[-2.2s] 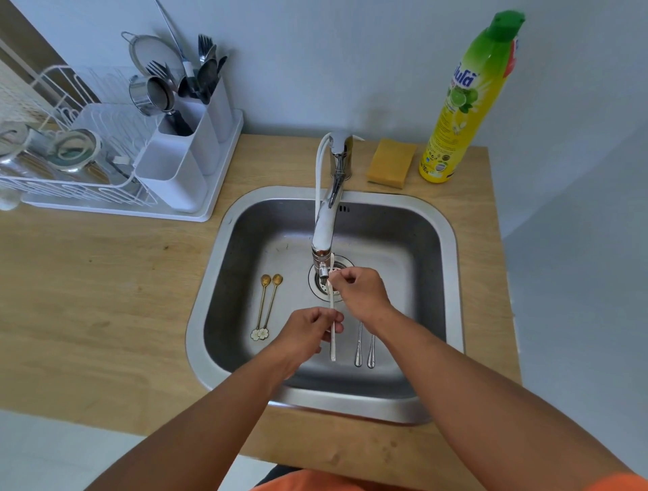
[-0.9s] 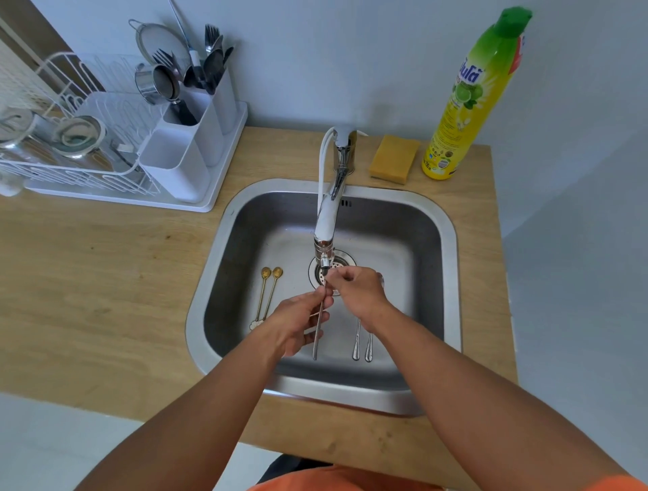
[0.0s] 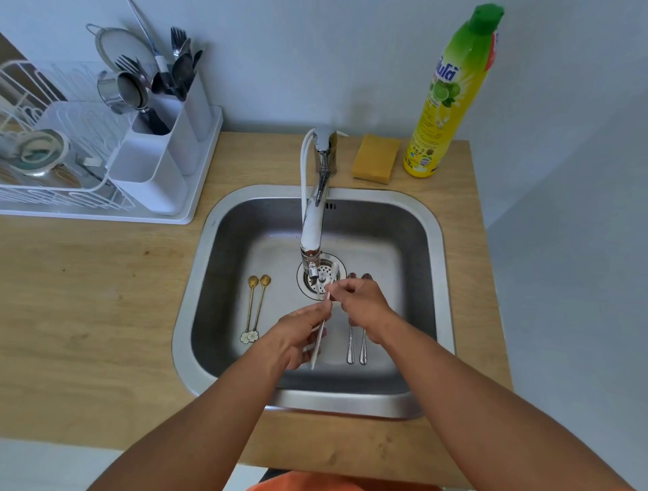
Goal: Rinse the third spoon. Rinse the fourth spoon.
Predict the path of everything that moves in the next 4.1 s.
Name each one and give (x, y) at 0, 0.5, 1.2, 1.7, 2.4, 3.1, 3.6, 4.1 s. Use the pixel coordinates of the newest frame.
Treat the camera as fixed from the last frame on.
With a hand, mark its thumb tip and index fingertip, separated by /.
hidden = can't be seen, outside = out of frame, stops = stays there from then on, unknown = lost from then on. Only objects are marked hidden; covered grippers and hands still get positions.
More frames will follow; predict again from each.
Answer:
slim silver stirring spoon: (323, 322) (367, 313) (371, 308) (378, 324) stops
gold flower-handled spoon: (259, 309) (259, 309) (258, 295) (282, 304) (321, 319) (328, 325) stops
left hand: (334, 303)/(334, 311) (275, 294)/(271, 293) (260, 296)/(259, 299) (279, 306)/(283, 315) (310, 301)/(314, 302) (316, 293)/(316, 288) (319, 273)/(315, 295) (318, 281)/(314, 288)
right hand: (329, 283)/(326, 289) (383, 290)/(375, 297) (387, 300)/(386, 298) (350, 283)/(350, 285) (319, 298)/(319, 306) (319, 295)/(322, 312) (321, 295)/(321, 311) (321, 293)/(319, 307)

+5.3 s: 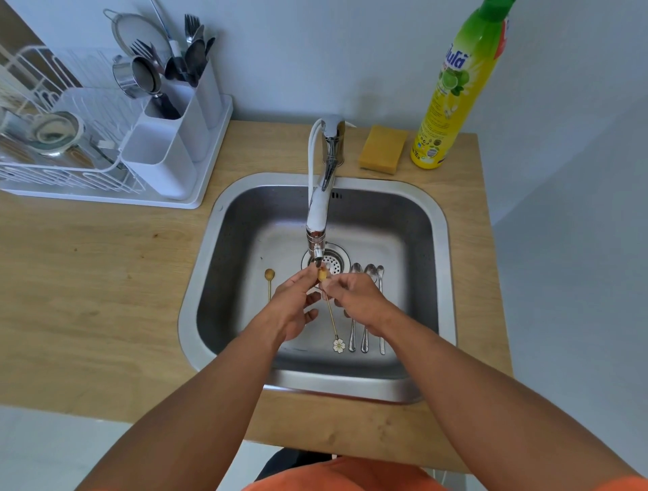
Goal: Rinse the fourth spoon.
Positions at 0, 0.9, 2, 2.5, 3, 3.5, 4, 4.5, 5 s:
gold flower-handled spoon: (331, 310) (334, 308) (330, 302) (322, 308) (317, 301) (322, 291) (323, 292) (329, 289) (326, 276)
left hand: (318, 266)/(329, 269) (318, 263)/(323, 265) (314, 261)/(328, 262) (321, 262)/(321, 268) (317, 290)/(320, 289) (318, 286)/(322, 296) (319, 286)/(322, 296) (316, 293)/(326, 301) (324, 269)/(321, 277)
right hand: (323, 281)/(322, 296) (320, 280)/(319, 293) (324, 276)/(318, 286) (321, 281)/(317, 291) (321, 275)/(316, 282) (321, 277)/(319, 281) (322, 276)/(320, 280) (328, 276)/(324, 279) (324, 266)/(323, 269)

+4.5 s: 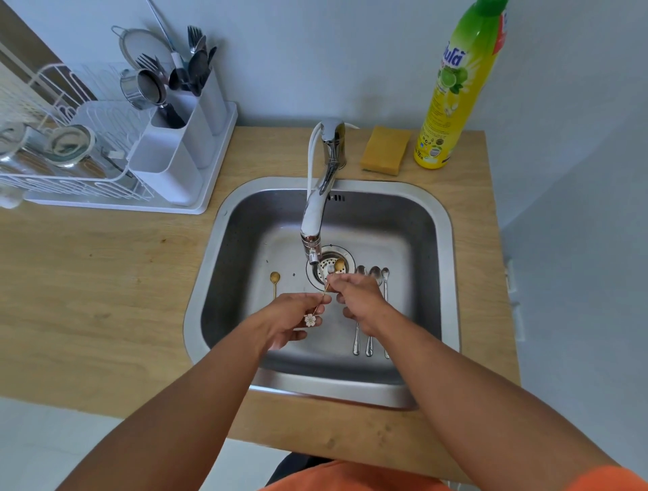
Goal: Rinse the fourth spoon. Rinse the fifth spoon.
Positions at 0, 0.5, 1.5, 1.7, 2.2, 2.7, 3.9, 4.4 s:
gold flower-handled spoon: (325, 293) (322, 280) (383, 304) (388, 305) stops
gold flower-handled spoon: (275, 300) (275, 300) (275, 300) (275, 300) (267, 304) (276, 314) (320, 313) (322, 306)
left hand: (318, 296)/(329, 304) (326, 272)/(323, 280) (281, 302)/(270, 304) (278, 304)/(268, 309) (268, 303)/(258, 307) (280, 309)/(274, 314) (325, 277)/(323, 276) (324, 267)/(323, 268)
right hand: (330, 279)/(327, 282) (326, 269)/(325, 272) (395, 298)/(391, 299) (399, 308)/(394, 306) (402, 307)/(400, 304) (348, 285)/(349, 288) (318, 294)/(320, 301) (320, 285)/(320, 293)

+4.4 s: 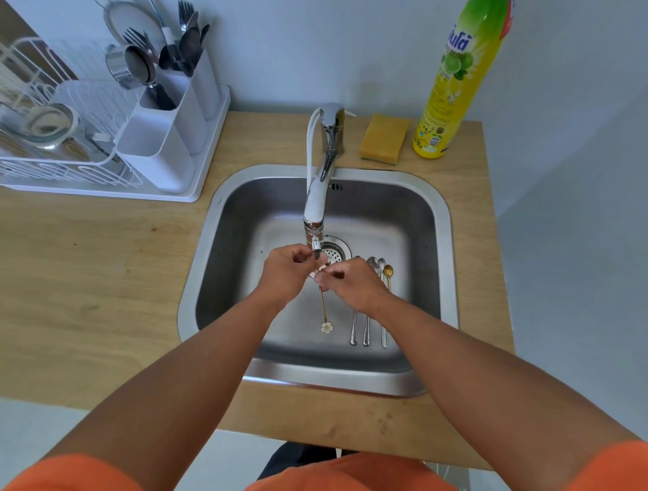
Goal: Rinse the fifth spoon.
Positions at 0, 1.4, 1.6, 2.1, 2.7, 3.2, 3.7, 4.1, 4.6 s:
gold flower-handled spoon: (323, 296) (331, 297) (329, 300) (331, 295) (331, 300) (327, 290) (319, 282) (321, 270) (328, 265)
left hand: (322, 257)/(321, 257) (316, 253)/(330, 267) (321, 259)/(332, 269) (320, 257)/(325, 266) (319, 253)/(323, 265) (324, 292)/(331, 295) (313, 279)/(323, 285) (311, 278)/(321, 288) (319, 269)/(327, 280)
right hand: (318, 275)/(319, 283) (324, 275)/(323, 286) (324, 278)/(321, 287) (325, 276)/(322, 288) (327, 281)/(324, 294) (330, 268)/(326, 276) (326, 257)/(323, 263) (324, 255)/(322, 259) (333, 251)/(332, 254)

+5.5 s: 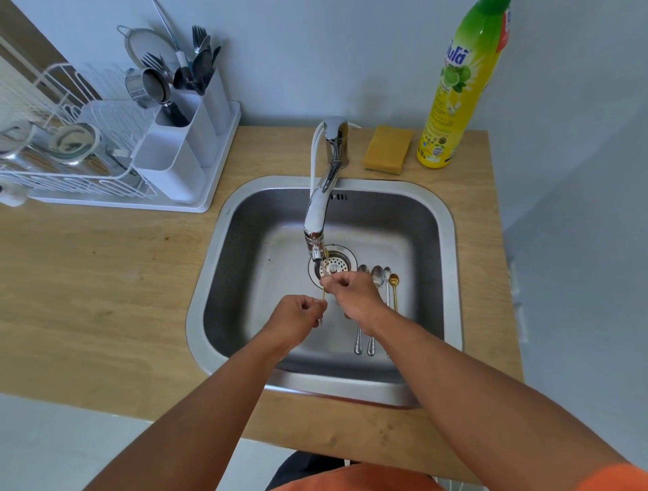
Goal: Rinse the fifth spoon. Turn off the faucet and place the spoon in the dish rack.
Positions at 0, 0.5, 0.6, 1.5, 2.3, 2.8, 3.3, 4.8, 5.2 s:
gold flower-handled spoon: (324, 289) (329, 295) (334, 299) (403, 309) (397, 305) stops
long silver spoon: (360, 310) (360, 310) (360, 310) (360, 310) (360, 310) (360, 310) (360, 310) (269, 264) (164, 146)
long silver spoon: (374, 311) (374, 311) (374, 311) (374, 311) (374, 311) (374, 311) (374, 311) (358, 323) (310, 316)
left hand: (323, 298)/(325, 313) (328, 309)/(324, 319) (326, 315)/(319, 318) (303, 317)/(296, 323) (309, 102)/(324, 80) (299, 148)/(339, 125) (319, 264)/(317, 266) (266, 254)/(262, 263) (162, 138)/(151, 146)
right hand: (324, 277)/(321, 283) (329, 287)/(325, 295) (336, 291)/(332, 300) (405, 302)/(405, 302) (382, 318)/(382, 318) (381, 319)/(381, 321) (384, 319)/(385, 322) (352, 314)/(362, 316) (308, 313)/(317, 315)

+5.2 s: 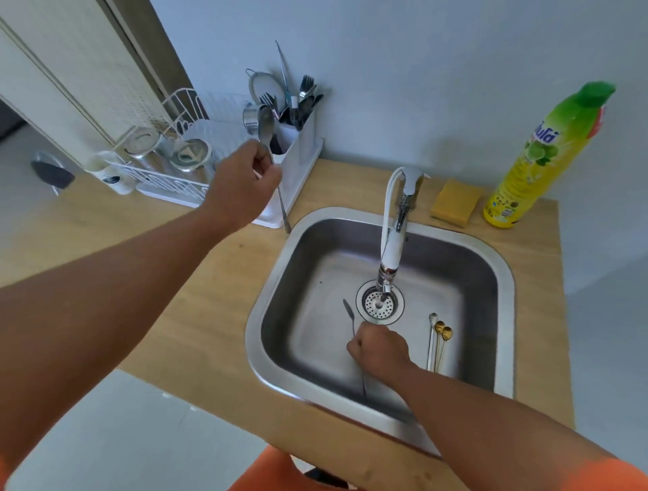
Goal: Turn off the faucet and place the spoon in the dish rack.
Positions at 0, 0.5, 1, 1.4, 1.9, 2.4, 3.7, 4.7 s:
slim silver stirring spoon: (429, 352) (429, 352) (429, 352) (429, 352) (429, 352) (429, 352) (432, 353) (371, 337)
long silver spoon: (275, 172) (236, 130) (247, 177) (250, 167) stops
long silver spoon: (356, 344) (307, 279) (291, 161) (270, 110) (273, 173) hidden hidden (276, 158)
left hand: (277, 166)/(267, 171) (235, 125)/(228, 130) (250, 178)/(244, 180) (241, 245)/(233, 240) (250, 281)/(243, 271) (281, 272)/(279, 263) (433, 340)/(419, 345) (374, 313)/(362, 320)
right hand: (355, 341)/(362, 345) (305, 275)/(312, 279) (288, 165)/(289, 164) (271, 114)/(269, 112) (271, 177)/(268, 182) (321, 301)/(319, 301) (437, 359)/(438, 357) (431, 350)/(430, 353)

